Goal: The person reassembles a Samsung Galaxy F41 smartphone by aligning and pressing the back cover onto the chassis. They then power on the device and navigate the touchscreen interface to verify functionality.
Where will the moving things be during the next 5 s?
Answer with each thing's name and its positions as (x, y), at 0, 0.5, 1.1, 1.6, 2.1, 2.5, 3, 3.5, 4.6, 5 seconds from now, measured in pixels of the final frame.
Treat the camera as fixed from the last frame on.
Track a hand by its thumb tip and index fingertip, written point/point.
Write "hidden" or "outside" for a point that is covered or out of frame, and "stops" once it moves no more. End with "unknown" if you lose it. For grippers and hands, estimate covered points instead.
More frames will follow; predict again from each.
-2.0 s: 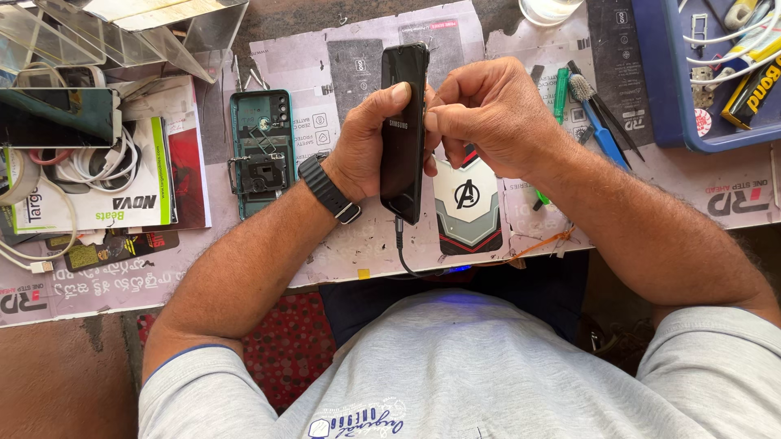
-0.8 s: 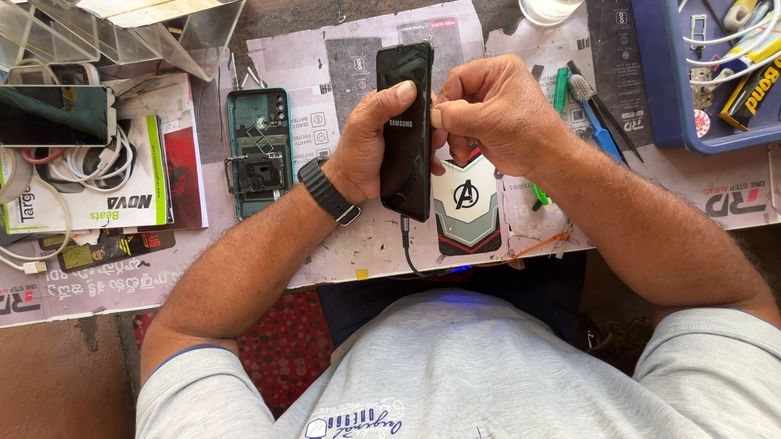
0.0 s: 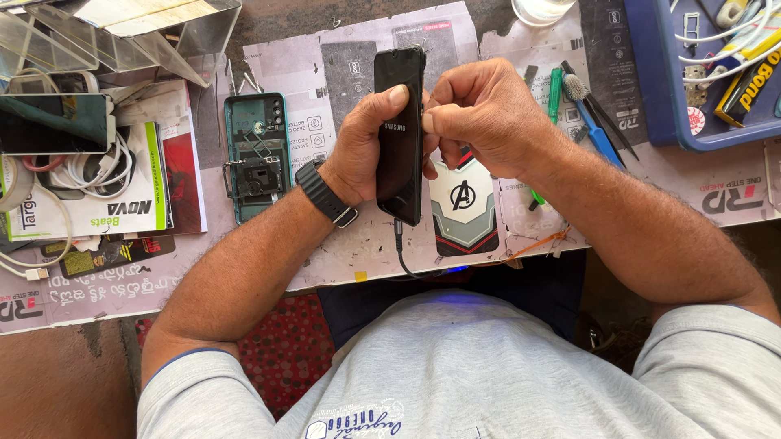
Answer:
black Samsung smartphone: (399, 135) (400, 139) (401, 138) (400, 139) (400, 141) (400, 137) (406, 136) (407, 138) (414, 134) (415, 136)
left hand: (394, 90)/(426, 120) (396, 93)/(431, 121) (397, 95)/(433, 123) (397, 97)/(431, 125) (396, 100)/(430, 128) (394, 94)/(424, 123) (385, 95)/(416, 103) (387, 101)/(421, 109) (382, 105)/(423, 109) (383, 109)/(416, 108)
right hand: (431, 119)/(437, 128) (428, 122)/(439, 131) (430, 121)/(438, 130) (430, 123)/(438, 132) (431, 124)/(440, 133) (432, 117)/(439, 126) (434, 163)/(432, 141) (426, 160)/(430, 142) (435, 149)/(437, 131) (439, 148)/(438, 131)

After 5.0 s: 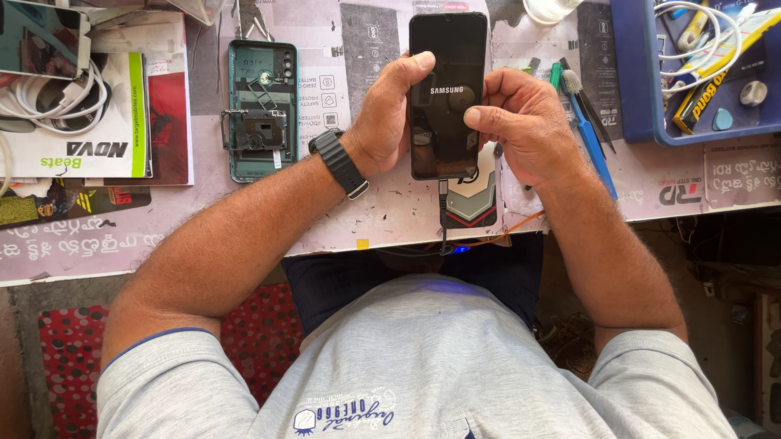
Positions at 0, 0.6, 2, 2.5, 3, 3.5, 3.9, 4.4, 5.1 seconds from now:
black charging cable with blue LED: (444, 246) (444, 246) (444, 246) (444, 246) (444, 246) (444, 246) (482, 173) (492, 169) (493, 179)
left hand: (422, 60)/(448, 67) (424, 67)/(445, 76) (434, 77)/(445, 75) (417, 59)/(449, 71) (424, 66)/(450, 69) (443, 80)/(452, 80) (435, 71)/(446, 75) (425, 68)/(438, 77) (432, 77)/(439, 78)
right hand: (472, 113)/(469, 95) (474, 116)/(472, 95) (471, 135)/(474, 123) (473, 136)/(475, 121) (482, 131)/(479, 115) (486, 127)/(490, 119) (460, 174)/(472, 172) (467, 164)/(477, 172) (468, 168)/(478, 178)

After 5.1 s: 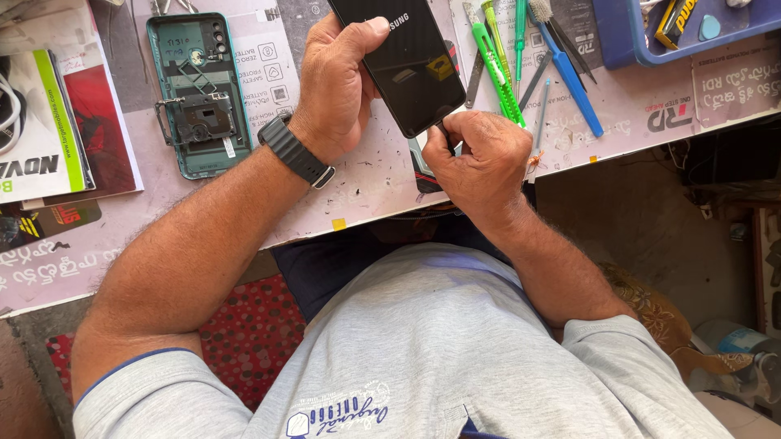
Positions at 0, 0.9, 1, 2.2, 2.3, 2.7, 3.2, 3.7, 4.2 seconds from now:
black Samsung smartphone: (403, 49) (401, 53) (403, 53) (403, 54) (396, 53) (387, 48) (398, 48) (419, 44) (386, 49)
black charging cable with blue LED: (448, 139) (445, 148) (446, 147) (458, 162) (489, 189) (643, 278) outside (761, 25) (761, 25)
left hand: (375, 27)/(385, 25) (369, 41)/(378, 29) (368, 37)/(377, 25) (372, 33)/(378, 26) (362, 38)/(368, 26) (356, 31)/(362, 17) (380, 66)/(408, 31) (405, 66)/(418, 31) (401, 27)/(406, 10)
right hand: (434, 126)/(445, 136) (439, 127)/(447, 136) (440, 125)/(447, 136) (445, 142)/(456, 149) (463, 178)/(466, 176) (699, 252)/(687, 231) (736, 21)/outside (526, 60)/(534, 20) (395, 101)/(410, 64)

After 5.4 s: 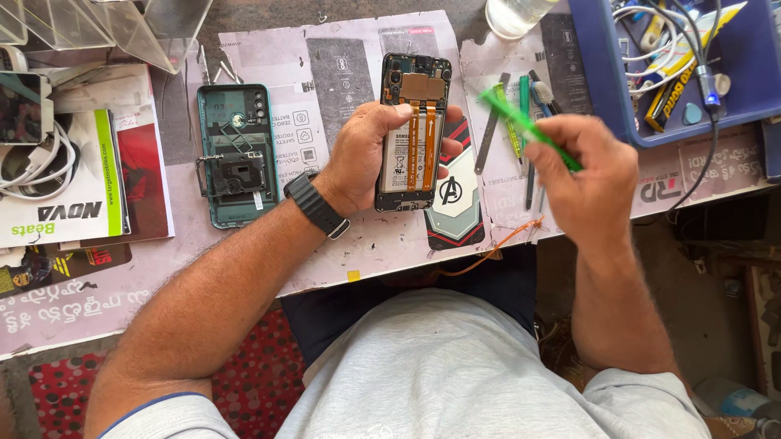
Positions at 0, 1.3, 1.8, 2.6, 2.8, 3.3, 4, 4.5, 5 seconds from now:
green utility knife: (530, 127) (519, 138) (520, 156) (522, 183) stops
left hand: (402, 107)/(442, 104) (390, 114)/(441, 101) (386, 106)/(411, 92) (387, 100)/(403, 83) (392, 104)/(404, 86) (393, 107)/(407, 86) (398, 108)/(404, 90) (397, 111)/(404, 94) (389, 112)/(398, 101)
right hand: (531, 141)/(544, 134) (521, 152)/(538, 145) (424, 138)/(438, 97) (427, 108)/(417, 81) (425, 103)/(417, 80) (411, 106)/(420, 89) (415, 108)/(423, 94) stops

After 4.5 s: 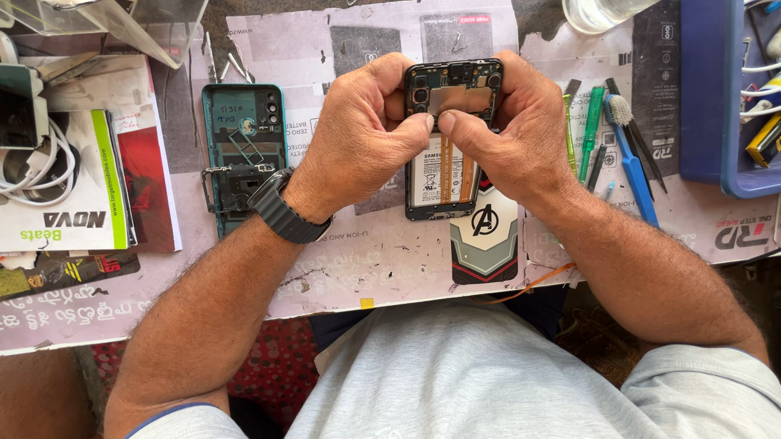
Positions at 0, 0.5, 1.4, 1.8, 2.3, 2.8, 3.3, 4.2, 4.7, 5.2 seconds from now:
black Samsung smartphone: (448, 139) (452, 141) (450, 145) (452, 147) (447, 147) (443, 149) (442, 151) (467, 119) (463, 113) (417, 303)
left hand: (424, 119)/(435, 98) (414, 121)/(427, 108) (407, 125)/(426, 115) (428, 128)/(429, 115) (427, 128)/(424, 117) (426, 131)/(430, 110) (418, 124)/(419, 113) (413, 82)/outside (434, 59)/(441, 21) (373, 287)/(381, 239)
right hand: (444, 117)/(460, 98) (447, 118)/(461, 98) (448, 130)/(460, 102) (443, 133)/(461, 102) (459, 129)/(461, 103) (452, 132)/(458, 109) (449, 133)/(454, 110) (508, 103)/(466, 113) (452, 164)/(459, 101) (445, 367)/(405, 273)

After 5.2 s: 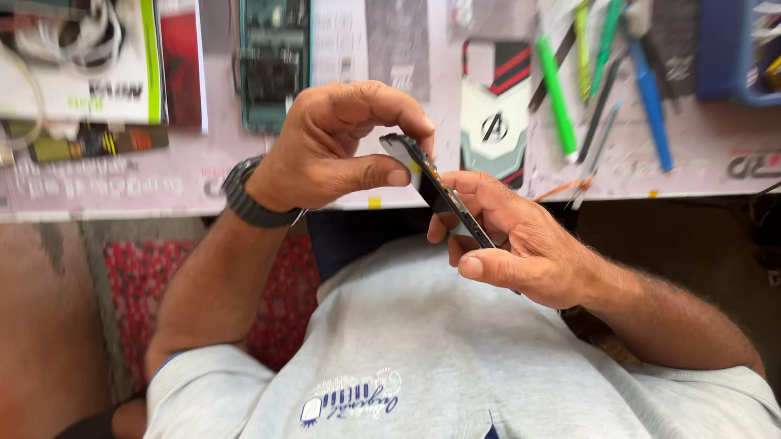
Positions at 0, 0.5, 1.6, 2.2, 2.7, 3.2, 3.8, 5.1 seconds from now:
black Samsung smartphone: (447, 207) (419, 263) (422, 284) (423, 284) (425, 284) (424, 286) (430, 297) (427, 296)
left hand: (405, 182)/(417, 134) (342, 221)/(369, 196) (359, 244)/(393, 230) (349, 243)/(394, 232) (353, 243)/(401, 230) (353, 244)/(409, 231) (368, 261)/(404, 248) (375, 255)/(405, 247)
right hand: (469, 268)/(435, 190) (439, 305)/(407, 239) (442, 276)/(400, 257) (443, 277)/(401, 256) (450, 278)/(403, 270) (451, 297)/(400, 280) (456, 296)/(408, 293) (438, 317)/(406, 299)

